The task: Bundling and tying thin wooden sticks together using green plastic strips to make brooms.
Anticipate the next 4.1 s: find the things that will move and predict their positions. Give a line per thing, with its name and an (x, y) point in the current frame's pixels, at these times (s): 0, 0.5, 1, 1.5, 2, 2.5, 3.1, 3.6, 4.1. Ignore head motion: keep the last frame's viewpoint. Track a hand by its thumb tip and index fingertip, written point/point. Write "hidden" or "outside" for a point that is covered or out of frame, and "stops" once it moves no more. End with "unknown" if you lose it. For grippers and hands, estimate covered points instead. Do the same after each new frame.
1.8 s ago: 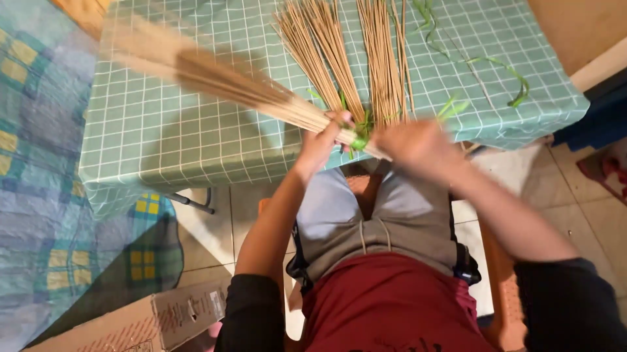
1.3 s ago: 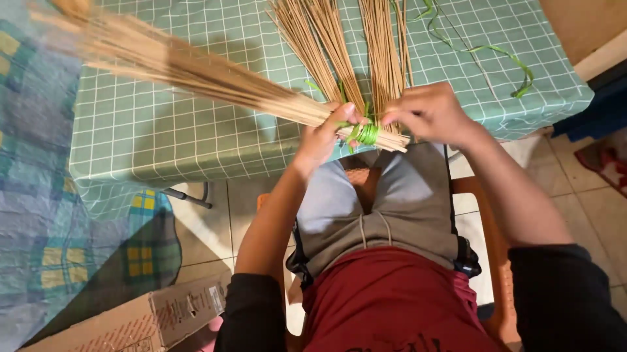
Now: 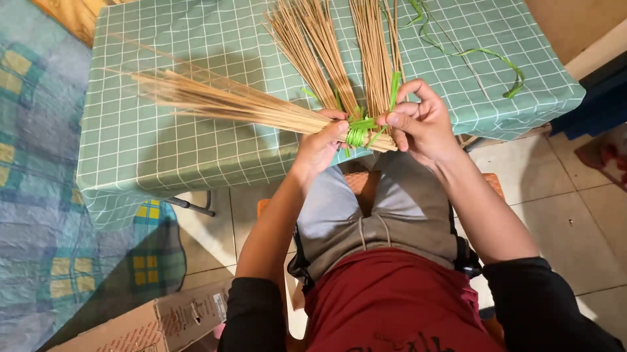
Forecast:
stick bundle tied with green strip: (269, 111) (256, 120) (246, 111) (248, 109) (246, 113) (236, 90) (256, 83) (304, 64) (363, 52)
left hand: (345, 125)/(344, 116) (349, 118)/(349, 110) (364, 126)/(363, 127) (355, 122)/(357, 125) (361, 124)/(358, 129) (354, 126)/(352, 131) (334, 111)/(322, 110) (352, 120)/(350, 126) (318, 107)/(325, 114)
right hand: (388, 115)/(397, 103) (378, 120)/(375, 118) (371, 126)/(374, 112) (369, 134)/(361, 128) (372, 126)/(372, 114) (368, 134)/(360, 132) (376, 146)/(376, 152) (347, 158)/(348, 109) (357, 102)/(366, 79)

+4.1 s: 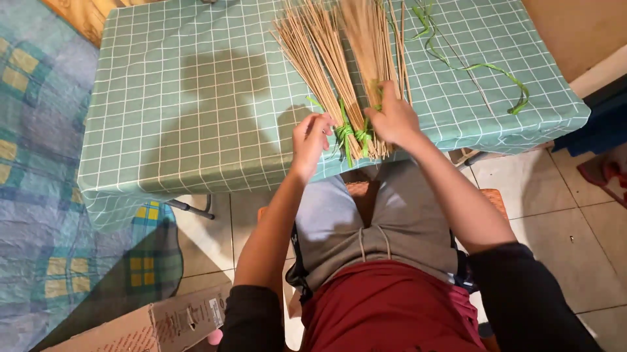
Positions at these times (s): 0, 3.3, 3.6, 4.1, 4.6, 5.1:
stick bundle tied with green strip: (372, 64) (365, 67) (365, 67) (359, 55) stops
left hand: (325, 116)/(332, 124) (332, 112)/(336, 107) (316, 110)/(316, 108) stops

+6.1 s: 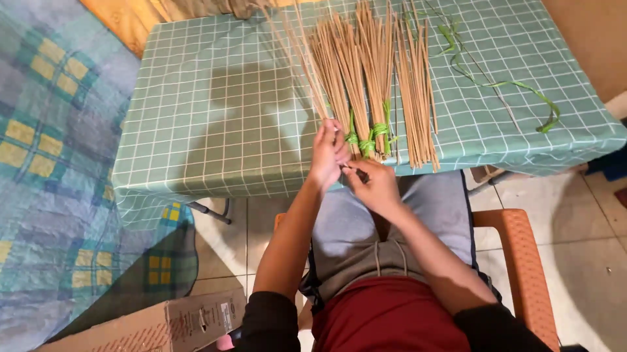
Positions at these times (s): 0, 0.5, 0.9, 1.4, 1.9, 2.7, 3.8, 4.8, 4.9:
untied bunch of thin sticks: (311, 83) (340, 96) (321, 98) (314, 88) (342, 85) (317, 90) (315, 85) stops
left hand: (326, 120)/(340, 125) (339, 120)/(356, 122) (332, 121)/(346, 117) (323, 120)/(342, 122) (342, 121)/(357, 132) (327, 122)/(339, 129) (334, 122)/(342, 132) (322, 120)/(335, 136) (322, 121)/(335, 136)
right hand: (347, 170)/(347, 165) (356, 177)/(358, 173) (354, 196)/(360, 187) (349, 186)/(359, 183) (363, 172)/(372, 169) (437, 139)/(437, 143) (349, 179)/(349, 166) (428, 145)/(431, 134) (436, 141)/(439, 130)

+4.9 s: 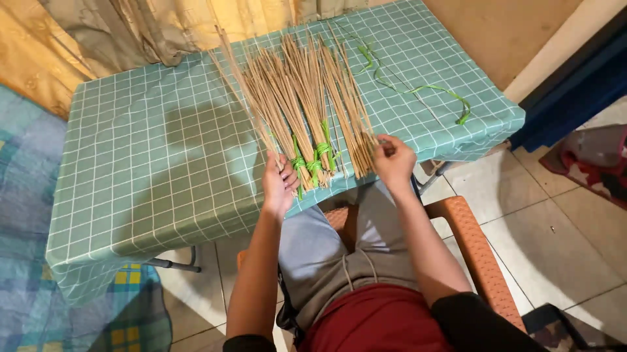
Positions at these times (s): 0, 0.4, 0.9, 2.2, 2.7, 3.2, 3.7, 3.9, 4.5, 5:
stick bundle tied with green strip: (311, 103) (311, 103) (311, 103) (311, 103) (311, 103) (311, 103) (311, 103) (311, 103) (297, 101) (295, 102)
untied bunch of thin sticks: (257, 115) (267, 115) (250, 117) (248, 110) (265, 114) (255, 124) (270, 124) (271, 121) (235, 118) (243, 119)
left hand: (268, 150)/(284, 162) (275, 148)/(293, 158) (274, 149)/(291, 162) (265, 152)/(285, 164) (277, 151)/(294, 163) (282, 149)/(292, 164) (274, 153)/(297, 165) (274, 152)/(296, 167) (254, 152)/(275, 165) (260, 151)/(279, 165)
right hand: (377, 149)/(377, 139) (360, 152)/(363, 139) (304, 194)/(307, 183) (373, 162)/(373, 145) (345, 164)/(346, 153) (299, 211)/(298, 185) (310, 207)/(312, 189) (310, 201)/(315, 187) (307, 169)/(309, 148) (326, 163)/(321, 148)

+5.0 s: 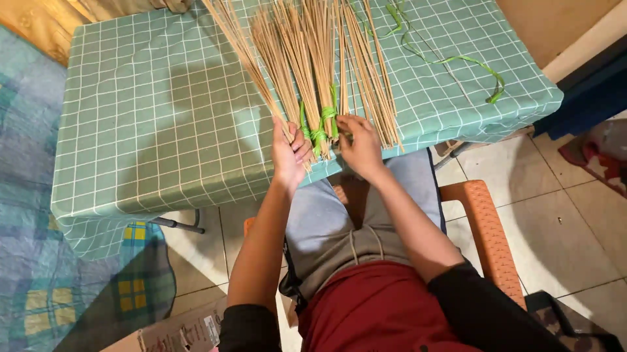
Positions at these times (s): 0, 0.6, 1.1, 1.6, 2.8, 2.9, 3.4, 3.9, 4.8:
untied bunch of thin sticks: (258, 80) (257, 80) (258, 77) (258, 77) (273, 72) (270, 78) (289, 78) (322, 88) (357, 53)
pile of loose thin sticks: (370, 78) (367, 78) (363, 65) (367, 57) (379, 76) stops
left hand: (274, 117)/(293, 134) (274, 118)/(293, 134) (275, 118)/(294, 134) (275, 119)/(294, 135) (290, 94)/(306, 116) (289, 82)/(303, 112) (302, 79)/(322, 107) (340, 103)/(361, 133) (348, 138)/(359, 143)
right hand: (342, 135)/(338, 119) (325, 110)/(327, 117) (353, 119)/(358, 112) (385, 115)/(385, 95) (331, 156)/(331, 156) (357, 146)/(350, 149) (413, 149)/(382, 142) (418, 142)/(386, 136) (366, 64)/(341, 69)

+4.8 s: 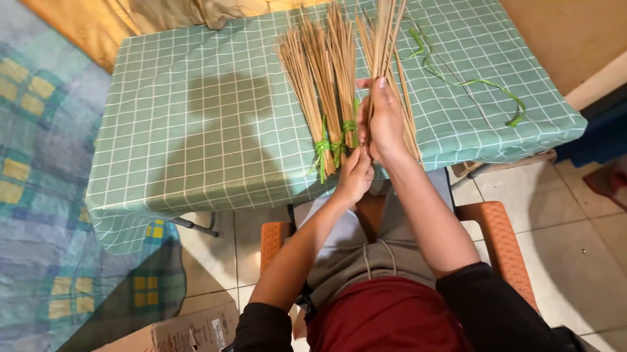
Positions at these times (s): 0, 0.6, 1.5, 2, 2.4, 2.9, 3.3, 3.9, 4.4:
untied bunch of thin sticks: (378, 70) (369, 74) (379, 73) (381, 69) (391, 69) (431, 87) (461, 93) (448, 94) (424, 99)
left hand: (364, 150)/(375, 156) (359, 142)/(370, 152) (360, 139)/(372, 158) (364, 141)/(375, 162) (367, 143)/(375, 165) (385, 162)/(392, 175) (396, 177)/(398, 159) (397, 168)/(394, 163) (376, 154)/(381, 147)
right hand: (387, 80)/(363, 84) (370, 74)/(360, 99) (387, 69)/(360, 76) (382, 75)/(365, 82) (399, 79)/(376, 91) (430, 100)/(411, 110) (461, 101)/(445, 108) (447, 101)/(427, 113) (426, 105)/(401, 106)

